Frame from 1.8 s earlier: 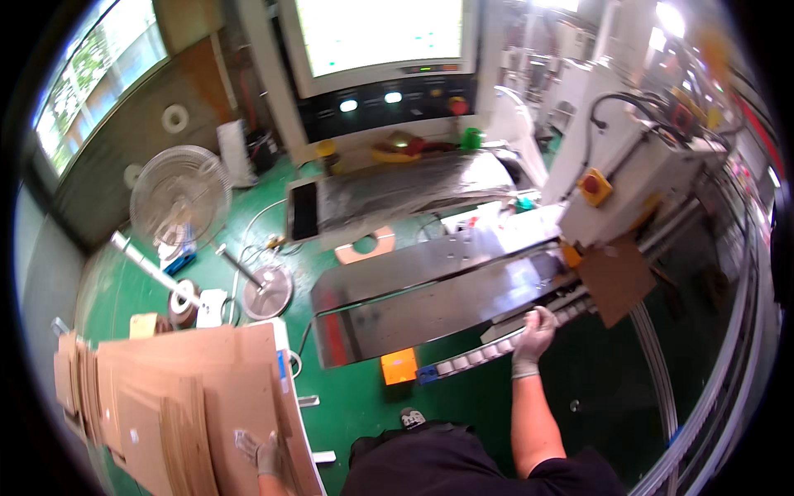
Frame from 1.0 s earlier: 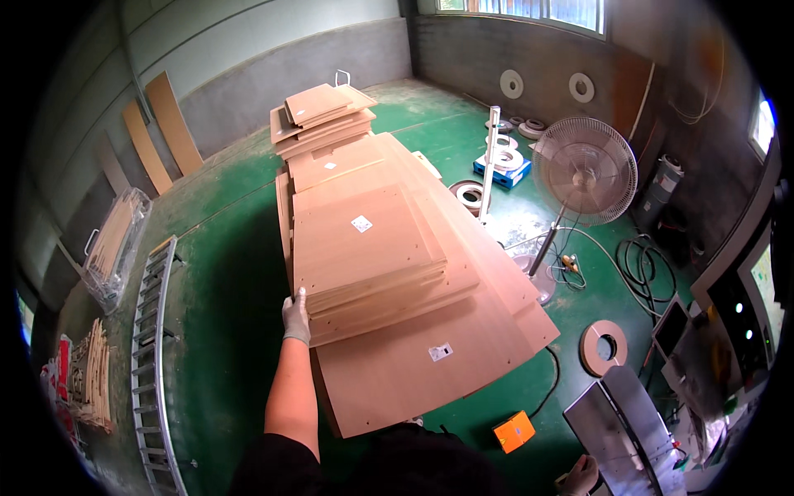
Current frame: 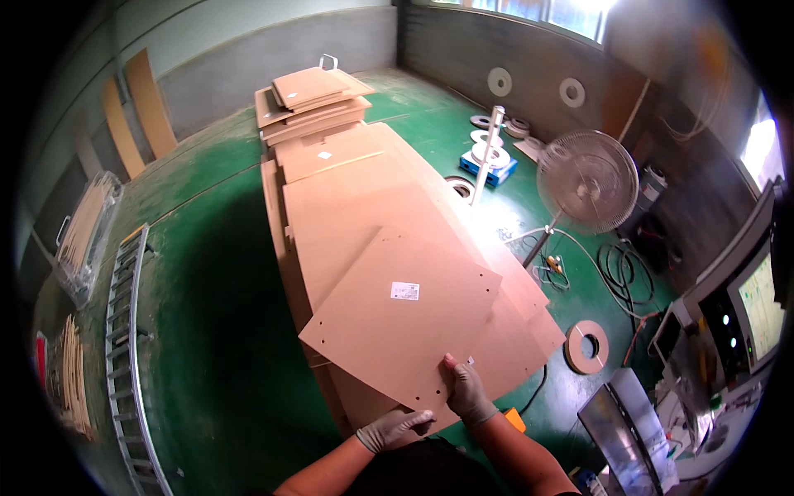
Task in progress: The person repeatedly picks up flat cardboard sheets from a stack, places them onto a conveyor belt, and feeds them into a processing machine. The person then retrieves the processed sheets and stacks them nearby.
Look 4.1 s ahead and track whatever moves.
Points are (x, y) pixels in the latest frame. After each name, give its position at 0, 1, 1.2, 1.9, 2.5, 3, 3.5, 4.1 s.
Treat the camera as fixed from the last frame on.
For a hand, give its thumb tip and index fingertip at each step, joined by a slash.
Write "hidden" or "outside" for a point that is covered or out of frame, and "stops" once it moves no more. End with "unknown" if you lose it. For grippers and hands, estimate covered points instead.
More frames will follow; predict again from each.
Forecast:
brown square panel with drilled holes: (403, 316) outside outside outside outside hidden hidden hidden
brown square panel with white label: hidden hidden hidden hidden hidden hidden (395, 249) (377, 253)
left hand: (429, 412)/(433, 422) (538, 426)/(545, 416) (531, 419)/(540, 406) unknown
right hand: (450, 358)/(433, 357) outside outside outside outside outside (598, 461)/(597, 463) (570, 433)/(563, 433)

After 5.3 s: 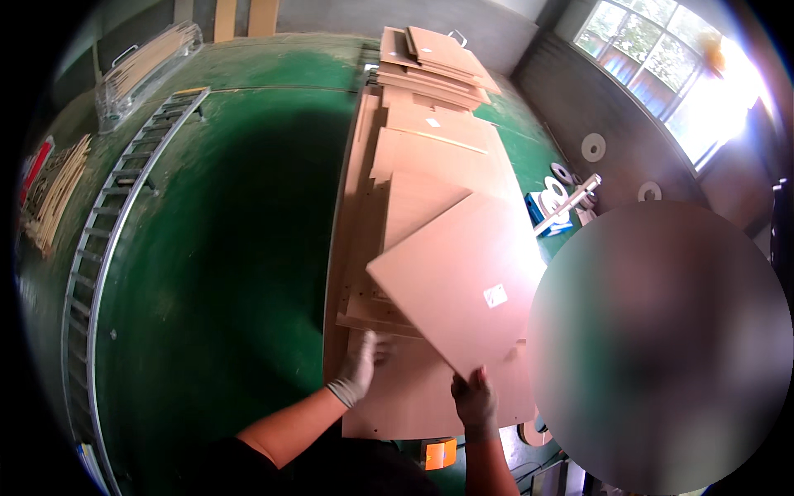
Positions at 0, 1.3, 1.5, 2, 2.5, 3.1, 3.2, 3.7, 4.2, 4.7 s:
brown square panel with white label: (462, 279) outside outside outside outside outside outside hidden hidden hidden
brown square panel with white label: (416, 217) (416, 217) (416, 217) (416, 217) (416, 217) (416, 217) (416, 217) (416, 217) (416, 217) (468, 249)
left hand: (372, 334)/(393, 341) outside (505, 485)/(494, 484) (433, 439)/(425, 432) (439, 458)/(427, 455) (433, 456)/(424, 452) (436, 459)/(427, 455) (452, 453)/(446, 452) (372, 299)/(370, 296) (389, 296)/(370, 277)
right hand: (483, 372)/(473, 367) outside outside outside outside outside outside outside outside outside

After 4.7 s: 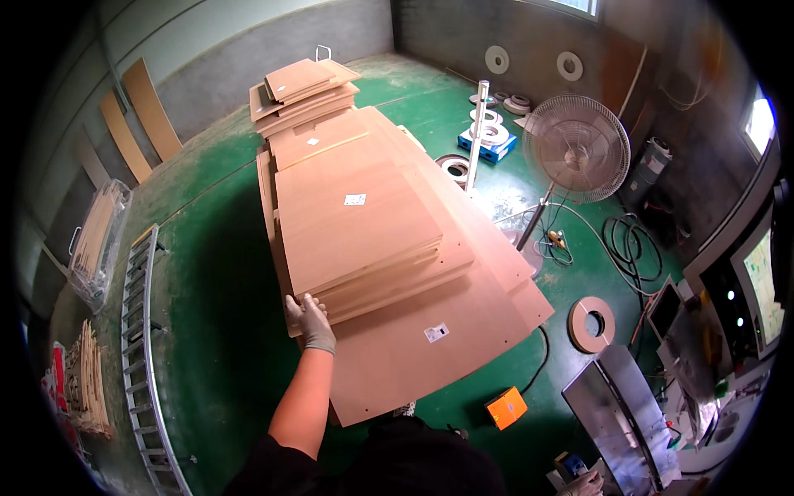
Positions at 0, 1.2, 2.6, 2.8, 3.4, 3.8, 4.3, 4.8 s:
brown square panel with white label: (356, 223) (402, 307) (605, 495) outside outside outside hidden hidden
left hand: (311, 296)/(296, 290) (408, 390)/(422, 385) (500, 398)/(495, 393) (451, 397)/(444, 391) (459, 417)/(455, 412) (444, 404)/(442, 396) (468, 400)/(465, 400) (316, 307)/(305, 304)
right hand: (597, 467)/(600, 474) (453, 366)/(444, 366) outside/(537, 491) (554, 495)/(553, 487) outside outside (600, 469)/(600, 469) (601, 458)/(603, 460)

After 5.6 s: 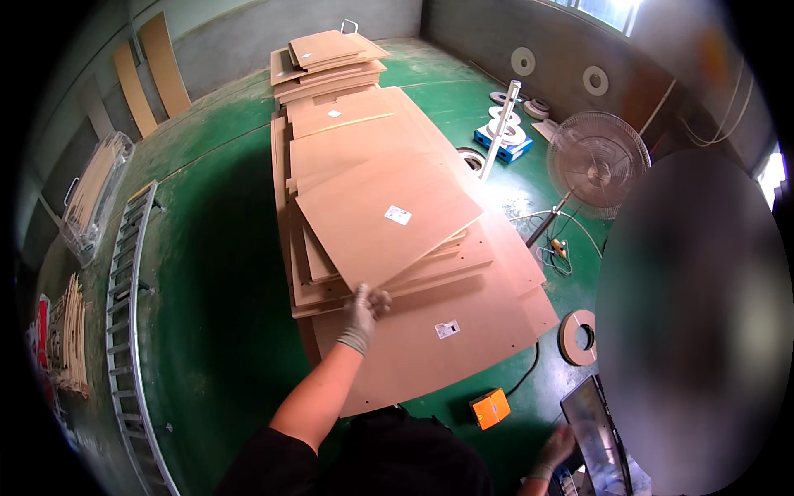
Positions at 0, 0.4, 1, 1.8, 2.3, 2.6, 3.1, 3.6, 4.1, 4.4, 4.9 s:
brown square panel with white label: (387, 217) (415, 277) (517, 361) outside outside outside outside hidden hidden hidden hidden
brown square panel with white label: hidden (349, 214) (349, 214) (349, 214) (349, 214) (349, 214) (349, 214) (349, 214) (349, 214) (372, 214) (381, 213)
left hand: (364, 285)/(376, 293) (448, 381)/(453, 389) (412, 348)/(431, 360) (525, 415)/(519, 420) (450, 383)/(443, 382) (452, 416)/(451, 411) (434, 399)/(430, 386) (456, 424)/(452, 417) (345, 312)/(353, 311) (315, 288)/(316, 280) (358, 276)/(364, 282)
right hand: (559, 427)/(557, 428) (460, 353)/(449, 356) (525, 430)/(519, 422) outside outside outside outside (573, 486)/(573, 484) (530, 439)/(528, 437) (497, 427)/(499, 422) (469, 423)/(471, 417)

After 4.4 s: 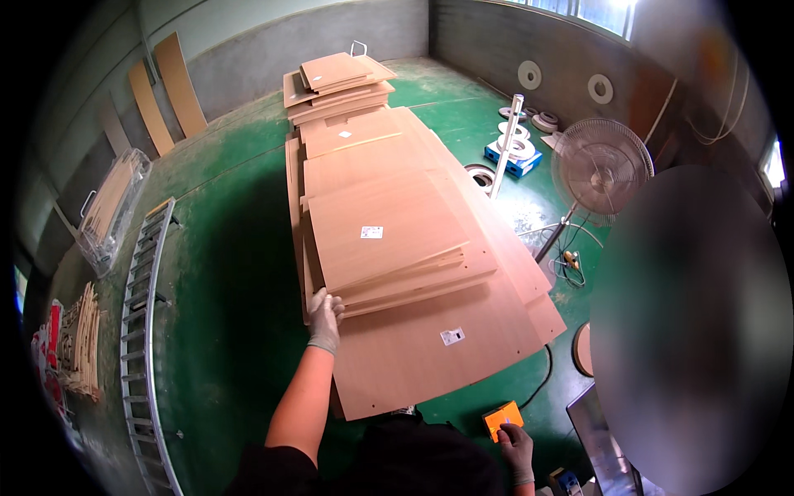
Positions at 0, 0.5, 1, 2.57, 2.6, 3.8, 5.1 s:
brown square panel with white label: (382, 229) (391, 229) (422, 317) (563, 481) (565, 480) outside hidden
left hand: (325, 297)/(326, 290) (366, 287)/(372, 292) (434, 412)/(439, 413) (500, 434)/(491, 441) (497, 433)/(489, 439) (503, 441)/(506, 432) (392, 356)/(394, 360)
right hand: (501, 434)/(504, 429) (473, 428)/(476, 423) (464, 384)/(456, 389) outside outside outside (579, 491)/(581, 493)

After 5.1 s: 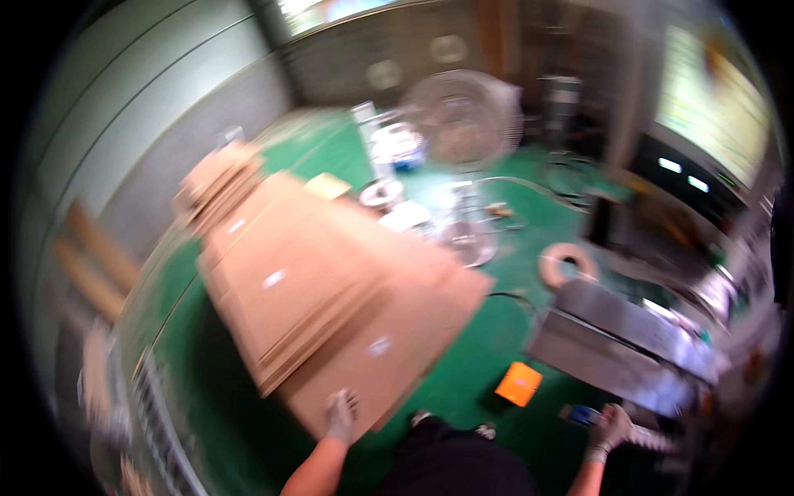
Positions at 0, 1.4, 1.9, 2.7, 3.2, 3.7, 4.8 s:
brown grooved panel with white label: (292, 291) (293, 291) (314, 307) (394, 338) (546, 390) (594, 430) (660, 424)
left hand: (343, 391)/(349, 393) (300, 361)/(309, 365) (372, 369)/(386, 376) (322, 381)/(347, 377) (461, 373)/(465, 374) (517, 372)/(527, 379) (452, 418)/(445, 419)
right hand: (609, 408)/(613, 408) (608, 385)/(612, 386) (457, 363)/(455, 366) (469, 381)/(466, 380) (531, 470)/(527, 469) (523, 489)/(514, 489) (603, 468)/(601, 462)

